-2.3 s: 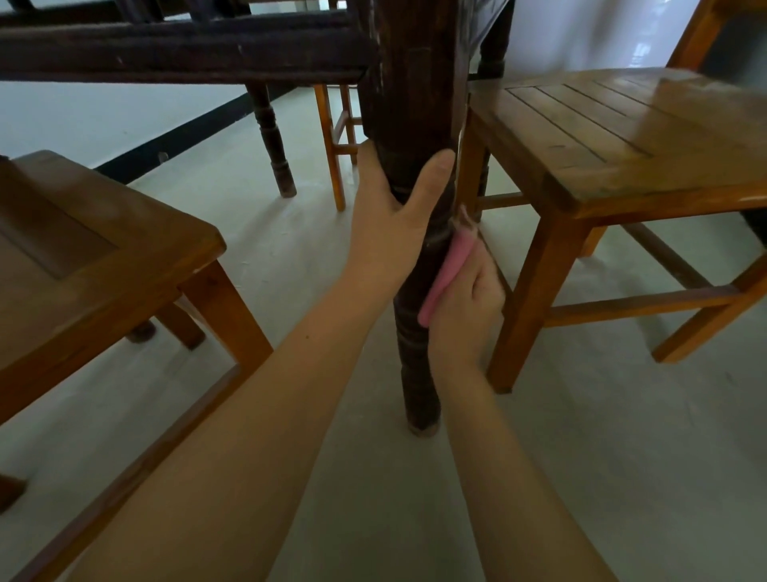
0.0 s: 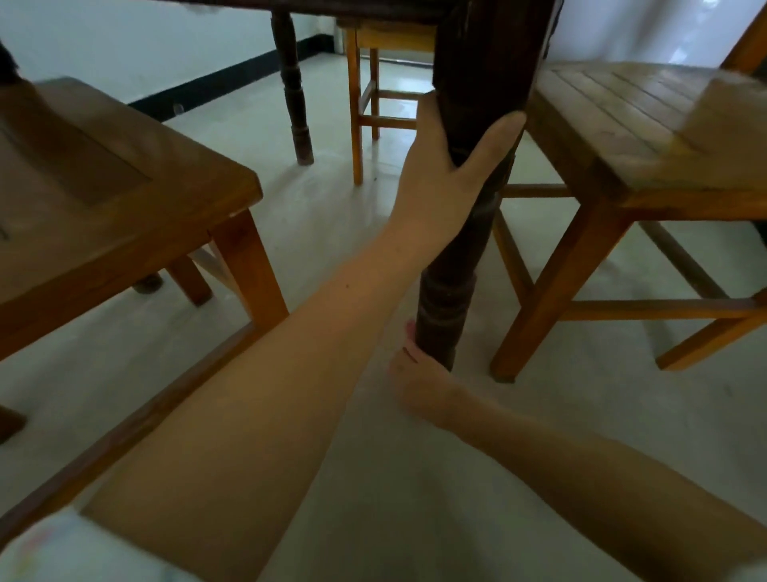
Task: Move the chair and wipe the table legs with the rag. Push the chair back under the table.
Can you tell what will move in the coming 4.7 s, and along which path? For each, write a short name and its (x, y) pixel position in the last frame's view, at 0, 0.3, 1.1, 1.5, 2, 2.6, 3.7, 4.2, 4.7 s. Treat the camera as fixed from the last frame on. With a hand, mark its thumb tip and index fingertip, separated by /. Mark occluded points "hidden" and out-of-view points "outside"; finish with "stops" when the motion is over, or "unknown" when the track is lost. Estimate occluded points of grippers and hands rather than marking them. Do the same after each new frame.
pink rag: (411, 336) (411, 334) (489, 286) (451, 374) (447, 387) (482, 313) outside outside outside
left hand: (506, 123)/(454, 89) (502, 135)/(449, 99) (491, 133)/(453, 109) (490, 133)/(454, 104) (495, 131)/(453, 100) (524, 98)/(460, 74) outside unknown
right hand: (412, 382)/(412, 369) (410, 380)/(408, 357) (501, 279)/(501, 247) (446, 373)/(450, 358) (444, 389)/(444, 370) (509, 284)/(496, 245) outside unknown

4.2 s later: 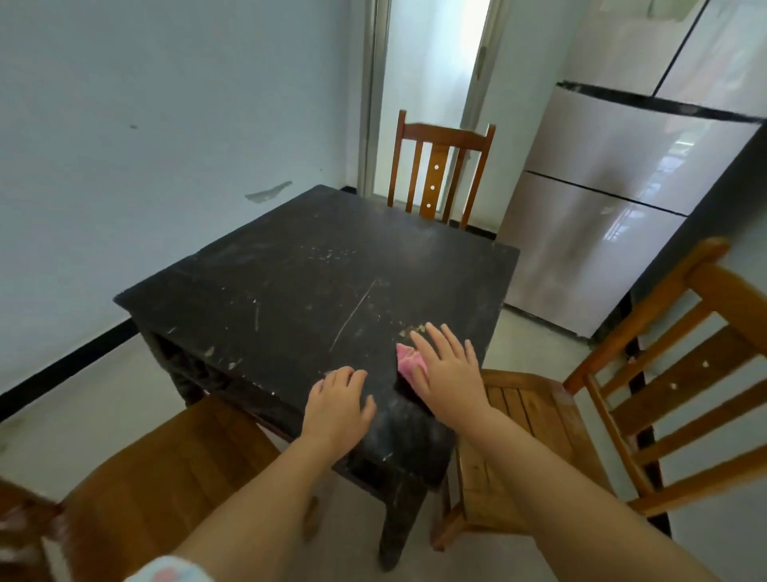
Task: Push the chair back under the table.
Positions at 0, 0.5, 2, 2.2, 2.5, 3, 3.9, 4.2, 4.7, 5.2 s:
pink rag: (411, 362) (427, 376) stops
wooden slat-back chair: (150, 492) (150, 492) (124, 531) (133, 540) (173, 518) (179, 473) (149, 378) stops
left hand: (374, 391)/(368, 365) (12, 428)/(13, 368) outside outside outside (24, 406)/(25, 370) outside outside (10, 111)/(43, 114) (180, 97)/(190, 92)
right hand: (411, 357)/(412, 327) (145, 455)/(143, 391) outside outside outside (26, 439)/(92, 427) outside outside (64, 126)/(100, 128) (197, 101)/(220, 107)

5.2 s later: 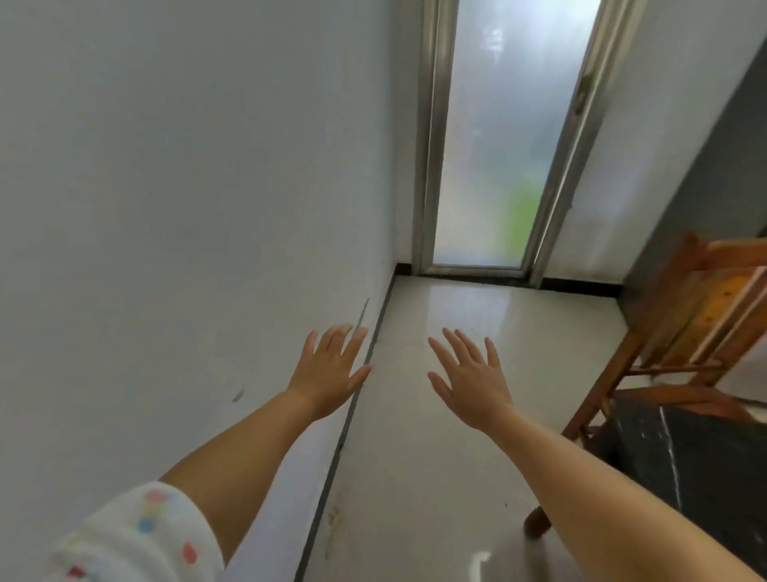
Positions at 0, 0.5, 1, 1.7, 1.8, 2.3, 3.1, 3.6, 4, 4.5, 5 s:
wooden slat-back chair: (683, 360) (683, 360) (683, 360) (695, 343) (695, 342) (699, 334) (758, 382) outside stops
left hand: (372, 360)/(362, 322) (526, 236)/(528, 214) (635, 194)/(652, 179) (755, 246)/outside (755, 247)/outside (763, 247)/outside outside outside outside outside unknown
right hand: (431, 368)/(431, 335) (564, 252)/(572, 237) (680, 191)/(704, 176) (746, 244)/outside (746, 244)/(760, 254) (745, 242)/(732, 249) outside outside outside outside unknown

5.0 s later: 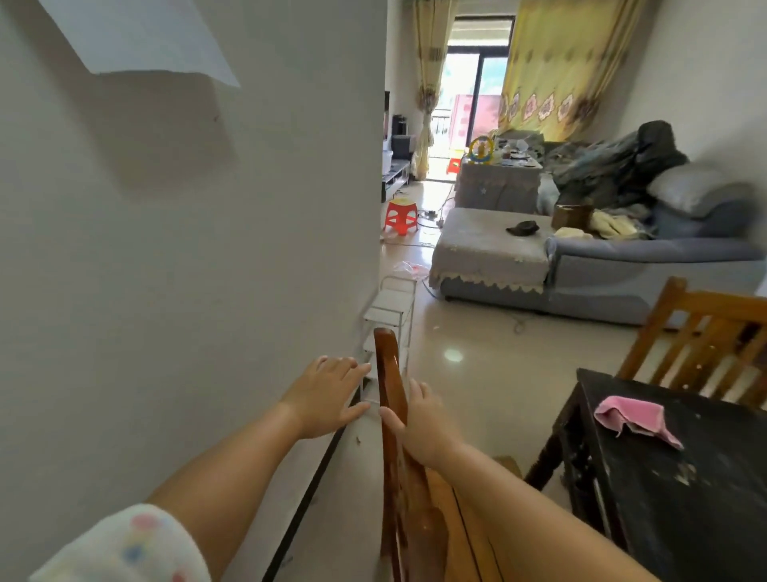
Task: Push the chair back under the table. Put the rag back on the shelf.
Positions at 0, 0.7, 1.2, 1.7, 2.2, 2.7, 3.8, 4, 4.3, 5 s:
pink rag: (636, 419) (636, 419) (636, 419) (636, 419) (636, 419) (636, 419) (626, 412) (628, 404) (601, 321) (472, 226)
wooden slat-back chair: (413, 492) (426, 514) (473, 514) (497, 483) (506, 479) (498, 466) (539, 455) (539, 455) (539, 455) hidden
left hand: (375, 400)/(372, 358) (403, 424)/(416, 404) (467, 416)/(484, 404) (500, 389)/(526, 400) (518, 395)/(541, 392) (506, 392)/(529, 388) (601, 395)/(621, 393) (601, 386)/(621, 385) (570, 307)/(582, 304) (447, 234)/(440, 235)
right hand: (381, 407)/(407, 376) (402, 453)/(411, 445) (463, 444)/(474, 438) (504, 427)/(520, 429) (522, 418)/(540, 437) (510, 414)/(532, 439) (606, 406)/(628, 410) (616, 401)/(627, 404) (589, 321)/(597, 328) (465, 231)/(468, 237)

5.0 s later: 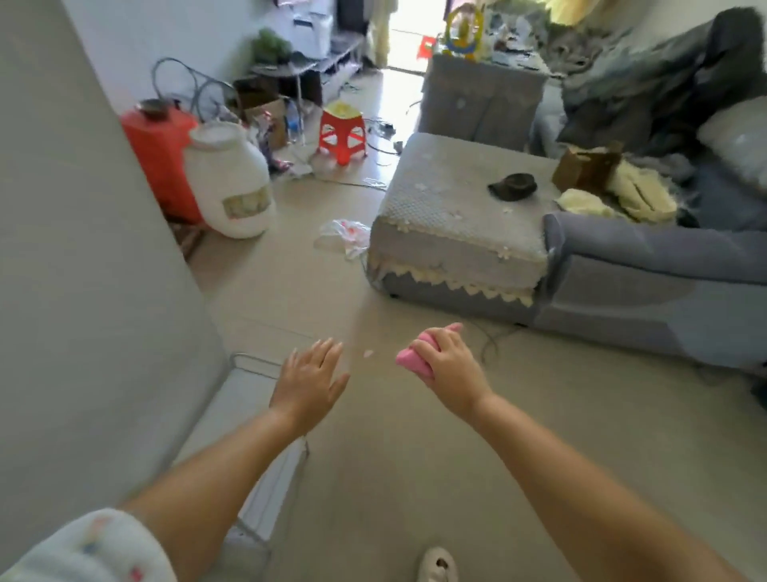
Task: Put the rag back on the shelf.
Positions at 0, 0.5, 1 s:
pink rag: (423, 354) (288, 371) (238, 419)
left hand: (349, 370)/(341, 336) (258, 454)/(239, 465) (252, 464)/(233, 469)
right hand: (403, 359)/(414, 358) (285, 386)/(286, 383) (242, 438)/(223, 427)

